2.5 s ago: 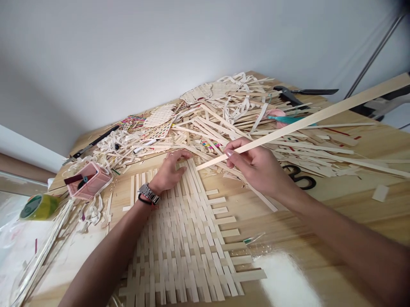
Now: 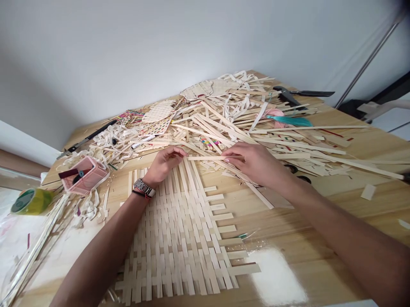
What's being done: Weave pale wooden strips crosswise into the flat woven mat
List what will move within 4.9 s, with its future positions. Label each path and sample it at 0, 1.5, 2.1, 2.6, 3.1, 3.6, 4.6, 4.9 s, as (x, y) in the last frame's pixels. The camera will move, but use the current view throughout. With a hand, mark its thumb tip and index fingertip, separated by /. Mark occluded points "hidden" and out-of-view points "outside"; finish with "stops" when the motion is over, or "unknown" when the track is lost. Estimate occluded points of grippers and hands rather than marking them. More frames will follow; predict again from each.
long pale wooden strip: (253, 158) (251, 159) (251, 159) (249, 160) (246, 162) (244, 164) (239, 163) (238, 163)
left hand: (183, 158)/(186, 156) (182, 164)/(187, 154) (180, 160)/(183, 153) (178, 164)/(184, 154) (177, 165)/(185, 160) (177, 166)/(184, 162) (172, 160)/(179, 157) (172, 159)/(179, 157)
right hand: (225, 157)/(220, 161) (221, 160)/(216, 163) (222, 160)/(218, 163) (222, 159)/(218, 162) (220, 162)/(216, 165) (218, 163)/(214, 167) (217, 163)/(211, 167) (215, 165)/(209, 167)

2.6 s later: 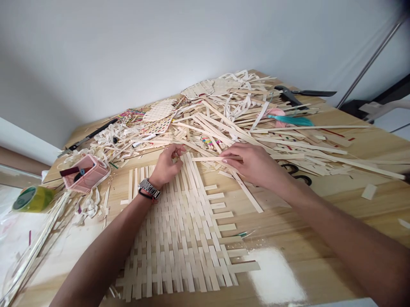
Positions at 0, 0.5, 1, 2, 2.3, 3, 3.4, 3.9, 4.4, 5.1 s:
long pale wooden strip: (250, 159) (246, 161) (245, 163) (240, 162) (239, 162) (238, 163) (238, 163) (234, 165) stops
left hand: (178, 163)/(185, 152) (178, 164)/(186, 159) (177, 164)/(184, 160) (173, 159)/(179, 156) (173, 157)/(179, 155) (171, 159)/(181, 157) (171, 157)/(177, 155) (172, 156)/(177, 155) (173, 156)/(178, 155) (181, 155)/(180, 154)
right hand: (223, 158)/(219, 160) (221, 161)/(216, 164) (219, 162)/(214, 166) (218, 161)/(211, 165) (215, 163)/(209, 166) (218, 162)/(212, 165) (219, 161)/(213, 164) (214, 164)/(206, 167) (210, 167)/(202, 170) (211, 165)/(201, 169)

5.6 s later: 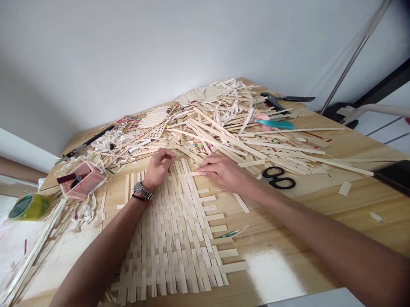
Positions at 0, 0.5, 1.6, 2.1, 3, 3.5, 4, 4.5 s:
long pale wooden strip: (222, 170) (226, 170) (223, 174) (221, 175) (221, 175) (220, 174) (222, 172) (212, 175)
flat woven mat of pale strips: (167, 227) (168, 227) (168, 226) (167, 227) (168, 232) (169, 232) (171, 233) (163, 242)
left hand: (173, 161)/(175, 158) (175, 159)/(180, 160) (176, 160)/(180, 160) (174, 160)/(179, 159) (167, 161)/(169, 164) (170, 157)/(169, 163) (171, 161)/(171, 163) (160, 179)/(165, 177)

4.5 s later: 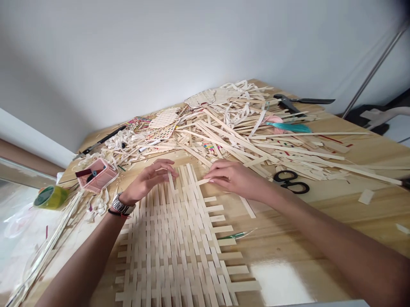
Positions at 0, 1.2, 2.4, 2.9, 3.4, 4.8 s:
long pale wooden strip: (221, 176) (195, 188) (191, 191) (192, 192) (192, 186) (195, 186)
flat woven mat of pale strips: (172, 236) (148, 252) (155, 241) (154, 243) (153, 246) (152, 253)
left hand: (170, 176)/(175, 175) (149, 206)/(156, 205) (150, 202)/(155, 188) (147, 202)/(153, 189) (145, 200)/(153, 191) (149, 203)/(157, 189)
right hand: (209, 178)/(202, 181) (189, 191)/(188, 191) (190, 192)/(185, 194) (190, 192)/(185, 195) (190, 186)/(188, 189) (190, 187)/(187, 188)

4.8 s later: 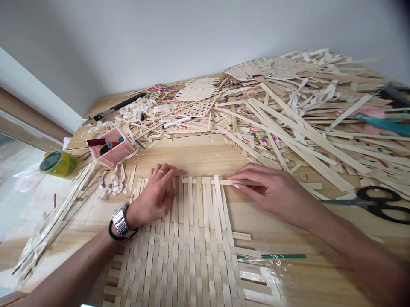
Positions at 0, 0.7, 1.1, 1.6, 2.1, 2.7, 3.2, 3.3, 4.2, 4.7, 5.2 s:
long pale wooden strip: (241, 182) (237, 190) (237, 185) (237, 185) (236, 190) (236, 197) stops
left hand: (173, 190)/(186, 177) (169, 189)/(184, 178) (174, 191)/(184, 179) (174, 192)/(184, 178) (172, 193)/(185, 180) (170, 187)/(181, 178) (169, 186)/(179, 180) (169, 186)/(179, 181) (164, 185)/(176, 182) (169, 184)/(177, 182) (169, 183)/(176, 182)
right hand: (235, 182)/(227, 182) (229, 191)/(220, 192) (231, 186)/(222, 186) (232, 185)/(225, 185) (235, 190)/(229, 190) (229, 197)/(222, 198) (230, 199)/(225, 199) stops

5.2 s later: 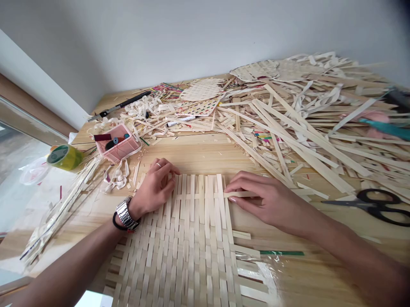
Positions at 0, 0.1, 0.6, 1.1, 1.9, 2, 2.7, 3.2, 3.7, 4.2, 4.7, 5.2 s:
long pale wooden strip: (237, 194) (237, 194) (235, 193) (234, 194) (234, 195) (234, 194) (234, 191) (232, 195) (233, 190) (236, 183) stops
flat woven mat of pale strips: (179, 250) (179, 251) (179, 249) (178, 250) (179, 249) (179, 250) (179, 250) (178, 250) (180, 245) (185, 242) stops
left hand: (172, 179)/(179, 178) (172, 179)/(179, 178) (172, 179)/(178, 178) (172, 178)/(177, 178) (168, 182)/(176, 178) (167, 182)/(176, 179) (167, 182)/(177, 178) (165, 182)/(176, 178) (163, 173)/(172, 167) (170, 185)/(181, 166) (177, 184)/(181, 172) (173, 185)/(180, 171)
right hand: (230, 194)/(226, 196) (231, 194)/(226, 196) (230, 194)/(225, 195) (233, 195)/(226, 194) (232, 194)/(229, 194) (232, 194)/(231, 195) (230, 192)/(229, 193) (227, 195)/(225, 196) (229, 191)/(226, 191) (235, 183)/(230, 183) (235, 181)/(231, 181) (233, 184)/(229, 184)

